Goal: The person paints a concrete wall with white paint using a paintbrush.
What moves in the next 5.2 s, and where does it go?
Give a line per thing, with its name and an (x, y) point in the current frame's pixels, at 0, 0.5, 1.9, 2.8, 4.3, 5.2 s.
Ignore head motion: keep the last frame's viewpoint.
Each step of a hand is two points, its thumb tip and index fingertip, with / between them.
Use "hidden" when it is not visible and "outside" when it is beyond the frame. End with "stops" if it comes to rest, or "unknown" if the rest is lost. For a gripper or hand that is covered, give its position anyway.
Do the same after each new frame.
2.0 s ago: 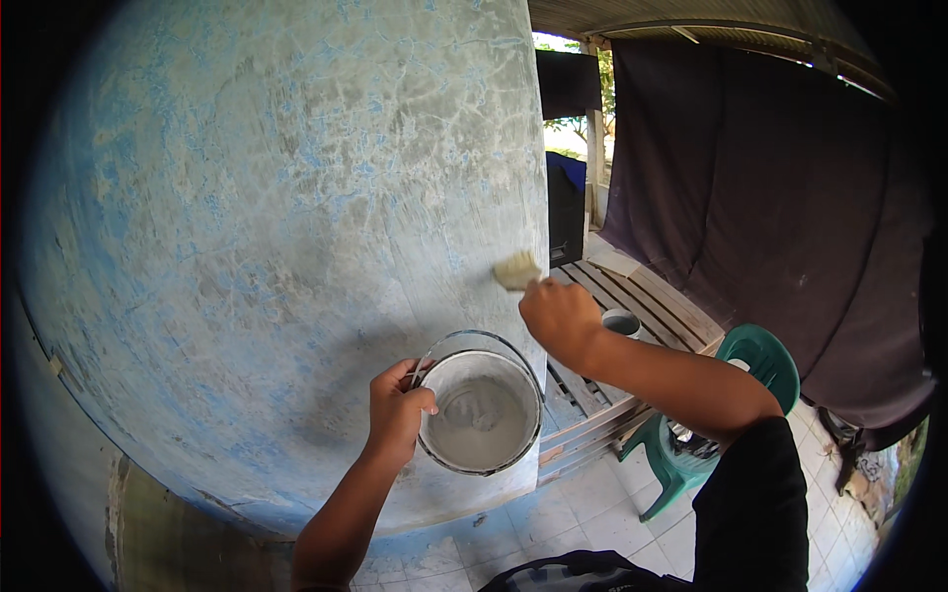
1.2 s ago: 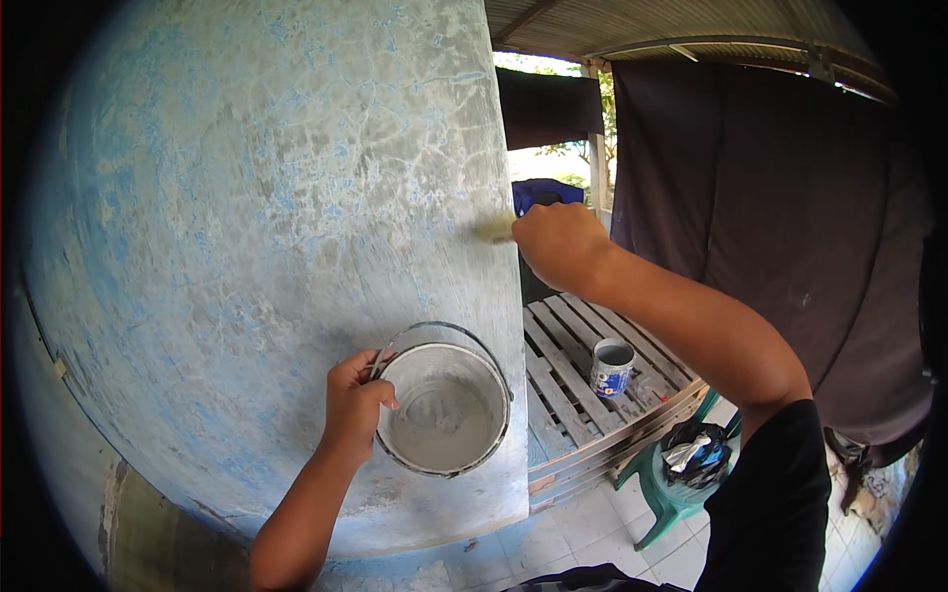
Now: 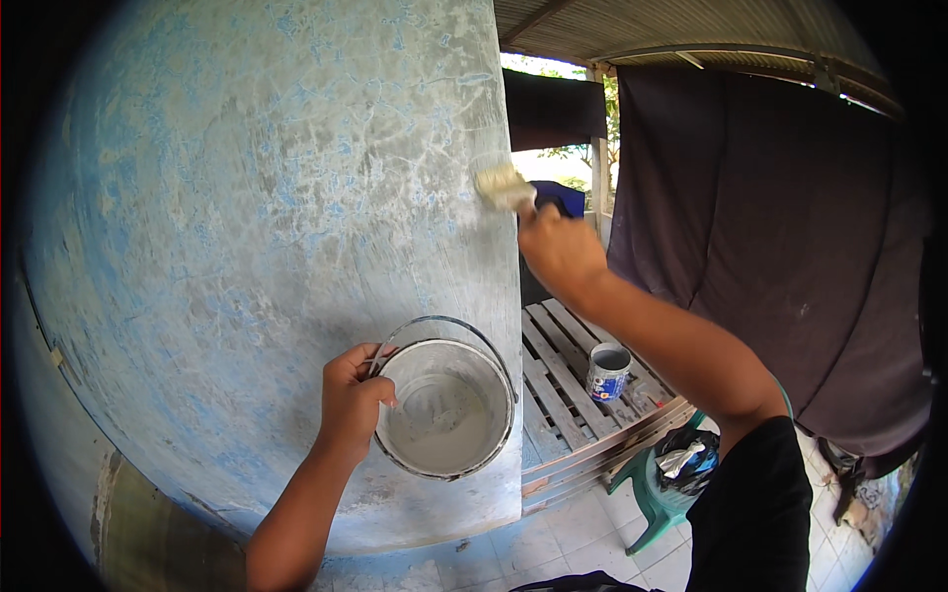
small paint bucket with wire handle: (443, 407) (446, 401) (427, 372) (411, 387) (420, 400) (377, 403)
wooden-handled paintbrush: (518, 201) (520, 194) (469, 159) (477, 274) (494, 269) (436, 285)
left hand: (391, 395)/(400, 354) (395, 389)/(404, 351) (373, 350)/(387, 314) (358, 363)/(370, 327) (365, 381)/(378, 345) (324, 381)/(340, 345)
right hand: (544, 232)/(544, 228) (544, 229)/(544, 221) (490, 190)/(492, 194) (511, 279)/(505, 273) (518, 286)/(514, 264) (473, 290)/(475, 290)

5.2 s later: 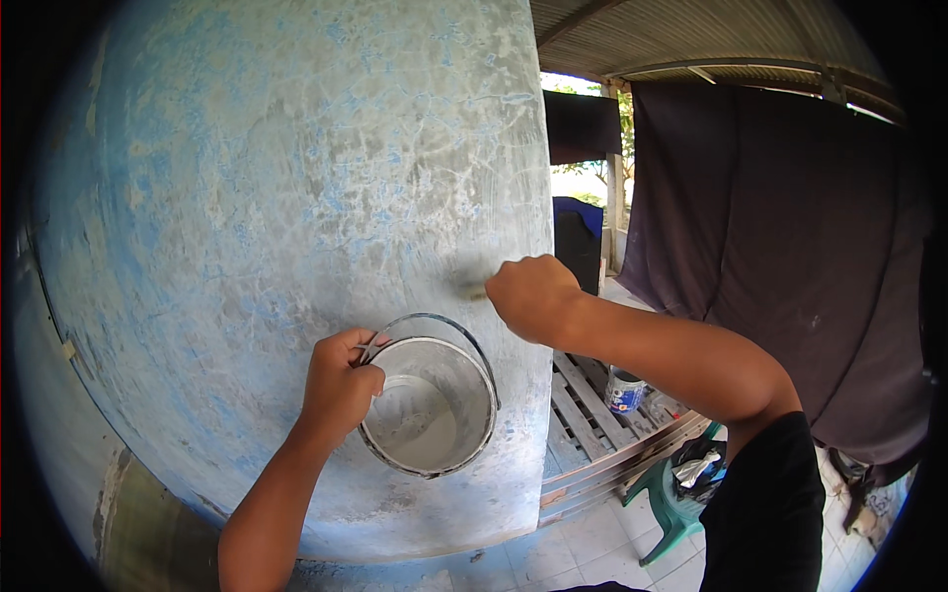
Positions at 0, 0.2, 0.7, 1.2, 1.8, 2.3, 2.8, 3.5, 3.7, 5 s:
small paint bucket with wire handle: (427, 404) (416, 407) (375, 430) (344, 471) (289, 523) (280, 538) (282, 536) (295, 538) (295, 537) (369, 436)
wooden-handled paintbrush: (484, 292) (477, 254) (461, 279) (386, 393) (317, 536) (311, 544) (317, 541) (324, 541) (338, 539) (424, 347)
left hand: (374, 381)/(390, 346) (364, 383)/(378, 352) (329, 411)/(339, 381) (303, 467)/(298, 437) (263, 539)/(248, 519) (268, 567)/(259, 560) (272, 565)/(263, 558) (279, 560)/(266, 549) (280, 556)/(266, 544) (316, 402)/(314, 396)
right hand: (520, 297)/(521, 298) (506, 253)/(504, 250) (484, 304)/(487, 303) (437, 405)/(424, 387) (370, 544)/(337, 526) (342, 559)/(324, 542) (341, 556)/(328, 541) (350, 547)/(338, 534) (364, 545)/(357, 538) (462, 379)/(447, 352)

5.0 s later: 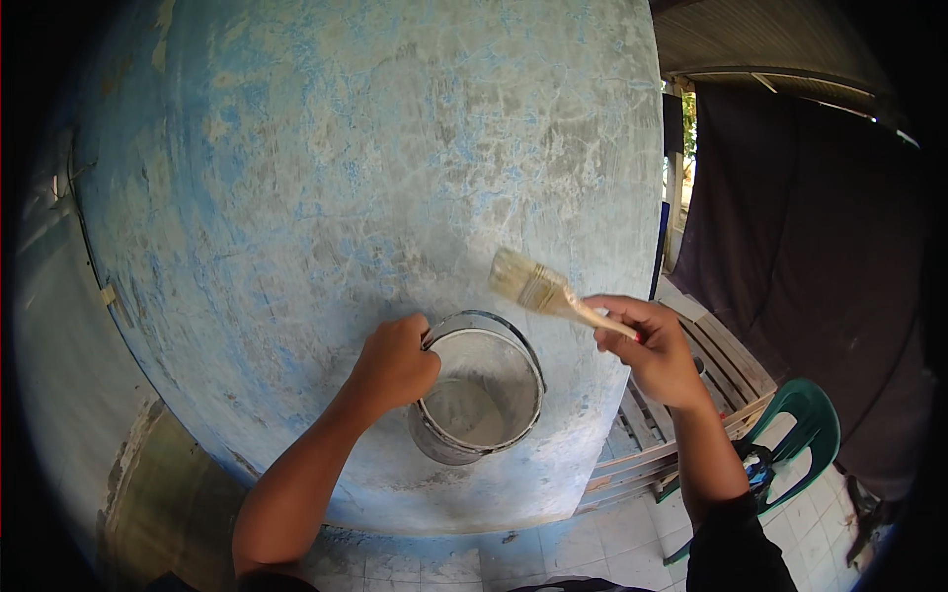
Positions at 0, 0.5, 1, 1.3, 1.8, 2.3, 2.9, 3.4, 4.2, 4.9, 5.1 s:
small paint bucket with wire handle: (476, 394) (511, 345) (500, 344) (496, 352) (501, 355) (496, 362) (517, 358) (508, 358) (508, 366) (481, 363) (476, 354)
wooden-handled paintbrush: (561, 300) (577, 164) (566, 157) (580, 182) (589, 234) (597, 273) (582, 160) (589, 246) (584, 238) (574, 296) (556, 205)
left hand: (420, 355)/(417, 349) (460, 303)/(458, 296) (456, 300)/(453, 293) (450, 304)/(448, 301) (453, 312)/(451, 305) (446, 316)/(442, 307) (466, 313)/(458, 302) (461, 312)/(453, 299) (462, 323)/(458, 311) (437, 313)/(433, 305) (432, 303)/(431, 297)
right hand: (597, 333)/(584, 307) (600, 207)/(592, 171) (587, 197)/(581, 166) (613, 233)/(596, 188) (609, 252)/(600, 226) (617, 295)/(605, 268) (598, 185)/(594, 189) (623, 255)/(612, 249) (612, 251)/(605, 245) (605, 304)/(596, 296) (582, 200)/(578, 194)

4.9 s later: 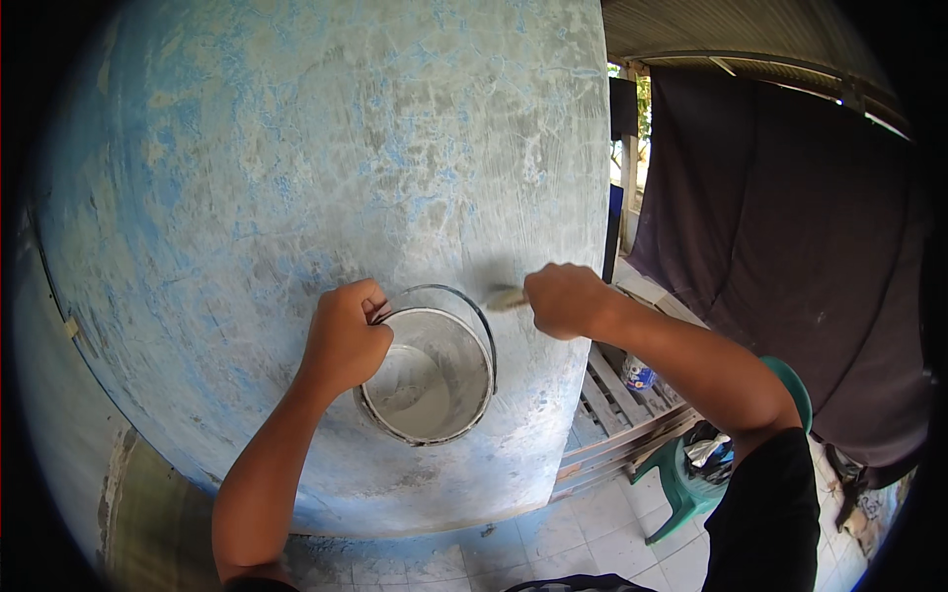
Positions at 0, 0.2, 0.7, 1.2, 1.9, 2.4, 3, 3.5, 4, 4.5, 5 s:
small paint bucket with wire handle: (424, 376) (417, 368) (389, 382) (363, 397) (368, 399) (378, 382) (391, 388) (380, 406) (385, 406) (378, 415) (363, 425)
wooden-handled paintbrush: (517, 297) (491, 206) (452, 236) (433, 90) (435, 172) (457, 221) (461, 212) (452, 281) (463, 202) (438, 258) (444, 269)
left hand: (375, 329)/(370, 321) (368, 319)/(367, 313) (344, 340)/(336, 327) (318, 356)/(307, 345) (323, 357)/(310, 346) (333, 342)/(322, 331) (345, 347)/(332, 336) (334, 367)/(325, 357) (338, 367)/(332, 360) (333, 375)/(324, 367) (315, 387)/(307, 381)
right hand: (550, 304)/(540, 296) (519, 199)/(515, 193) (479, 257)/(475, 253) (455, 135)/(463, 126) (478, 198)/(477, 198) (504, 241)/(479, 216) (500, 235)/(491, 223) (497, 298)/(466, 265) (489, 244)/(483, 214) (477, 271)/(475, 273) (470, 301)/(459, 275)

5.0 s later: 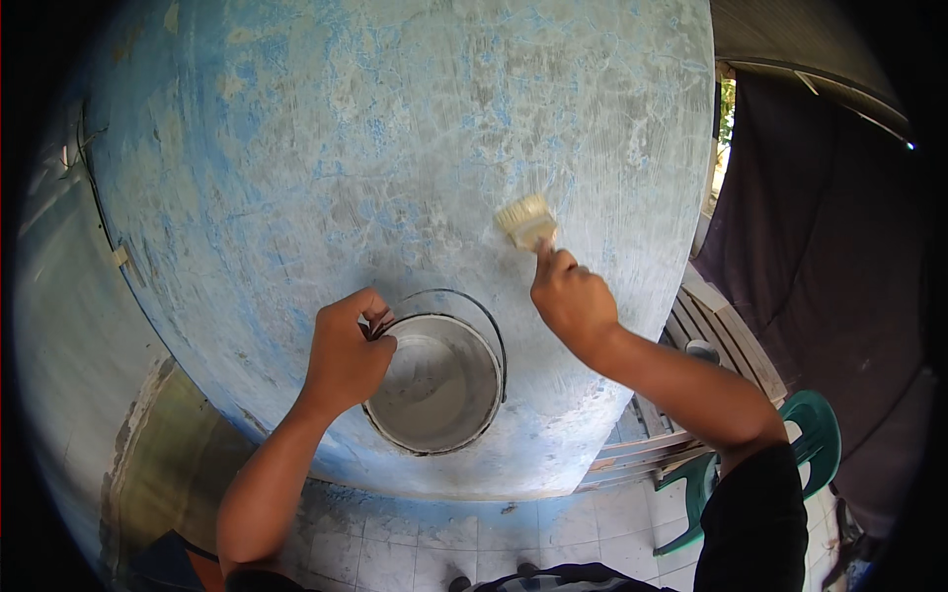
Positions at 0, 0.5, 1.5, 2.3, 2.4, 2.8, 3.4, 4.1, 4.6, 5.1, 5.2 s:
small paint bucket with wire handle: (432, 383) (365, 414) (329, 448) (343, 450) (347, 451) (356, 453) (404, 439) (399, 390) (381, 390) stops
wooden-handled paintbrush: (538, 237) (450, 327) (362, 475) (380, 469) (381, 469) (385, 464) (457, 435) (470, 271) (467, 264) (435, 268) (424, 235)
left hand: (387, 337)/(381, 330) (326, 381)/(314, 376) (307, 447)/(302, 441) (326, 453)/(329, 440) (330, 454)/(334, 441) (325, 445)/(323, 430) (369, 421)/(369, 401) (359, 379)/(356, 356) (343, 383)/(339, 359) (345, 382)/(344, 359) (348, 383)/(347, 361)
right hand: (559, 273)/(552, 245) (487, 356)/(483, 333) (378, 492)/(377, 481) (389, 489)/(387, 480) (390, 490)/(389, 481) (407, 483)/(408, 473) (474, 464)/(464, 449) (480, 312)/(478, 285) (475, 307)/(471, 280) (464, 263)/(468, 265) (454, 235)/(460, 237)

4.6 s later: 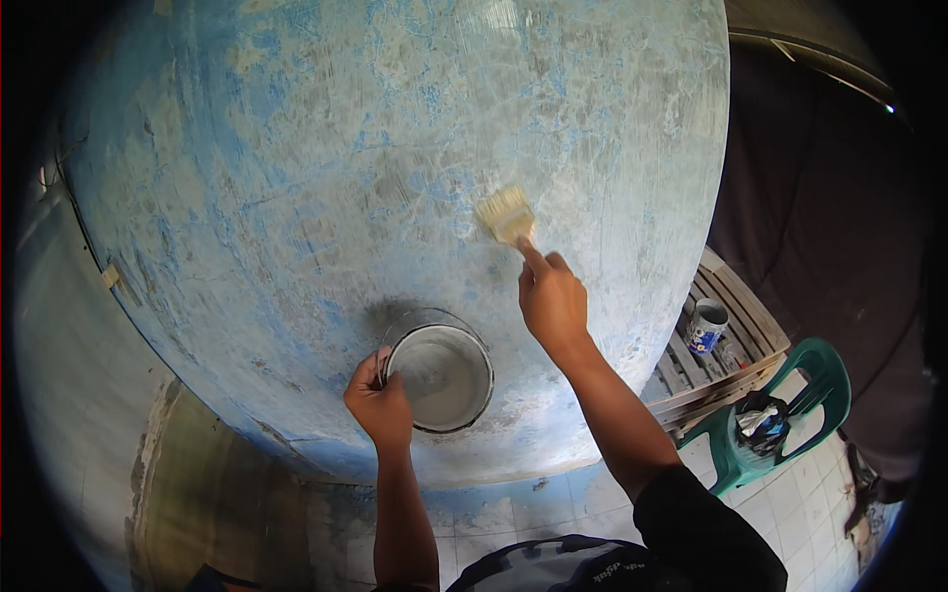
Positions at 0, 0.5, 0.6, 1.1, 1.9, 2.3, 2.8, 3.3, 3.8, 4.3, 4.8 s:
small paint bucket with wire handle: (437, 376) (442, 381) (443, 381) (412, 382) (403, 383) (401, 391) (404, 388) (414, 392) (450, 379) (476, 374) (476, 377)
wooden-handled paintbrush: (518, 234) (493, 238) (484, 205) (492, 281) (452, 244) (444, 132) (439, 185) (490, 300) (534, 194) (539, 156) (550, 192)
left hand: (394, 375)/(386, 349) (396, 373)/(391, 348) (399, 373)/(395, 350) (369, 373)/(361, 349) (360, 378)/(352, 356) (360, 386)/(352, 364) (360, 386)/(351, 363) (371, 387)/(364, 364) (405, 374)/(397, 351) (433, 366)/(428, 343) (431, 371)/(425, 348)
right hand: (531, 276)/(524, 250) (525, 231)/(528, 234) (518, 203)/(522, 205) (518, 291)/(516, 292) (486, 276)/(485, 273) (474, 174)/(464, 153) (478, 207)/(476, 204) (517, 310)/(517, 308) (562, 229)/(543, 200) (576, 199)/(566, 179) (574, 242)/(571, 229)

